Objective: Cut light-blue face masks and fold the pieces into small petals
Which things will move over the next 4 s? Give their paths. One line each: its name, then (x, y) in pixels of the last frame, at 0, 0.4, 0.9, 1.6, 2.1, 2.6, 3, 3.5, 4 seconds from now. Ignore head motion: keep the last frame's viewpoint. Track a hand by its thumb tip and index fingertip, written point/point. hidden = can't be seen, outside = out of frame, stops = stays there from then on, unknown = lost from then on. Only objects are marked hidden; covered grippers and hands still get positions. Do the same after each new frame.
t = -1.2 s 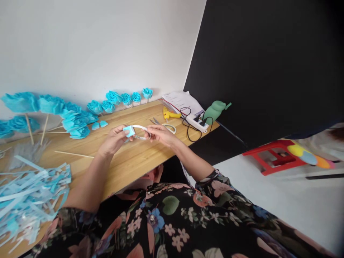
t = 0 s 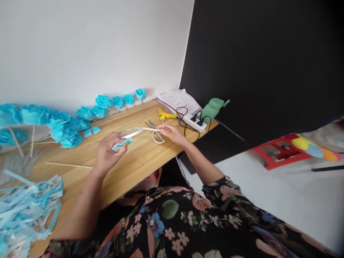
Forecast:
white tape roll: (131, 133) (113, 124) (112, 124) (117, 124) (123, 127) (124, 127) (120, 126) (124, 127) (119, 126)
white-handled scissors: (155, 132) (155, 132) (152, 131) (147, 125) (143, 123) (145, 124) (146, 125) (144, 124) (147, 122)
left hand: (127, 143)/(125, 146) (120, 139)/(119, 142) (117, 137)/(117, 141) (118, 137)/(117, 142) (124, 139)/(123, 144) (125, 140)/(124, 144) (123, 139)/(123, 143) (127, 140)/(126, 144) (123, 138)/(122, 143)
right hand: (159, 131)/(157, 129) (166, 122)/(160, 125) (157, 135)/(156, 128) (145, 134)/(144, 118) (141, 129)/(141, 121) (143, 130)/(143, 123) (142, 131)/(143, 123) (141, 129)/(141, 123) (143, 129)/(143, 119)

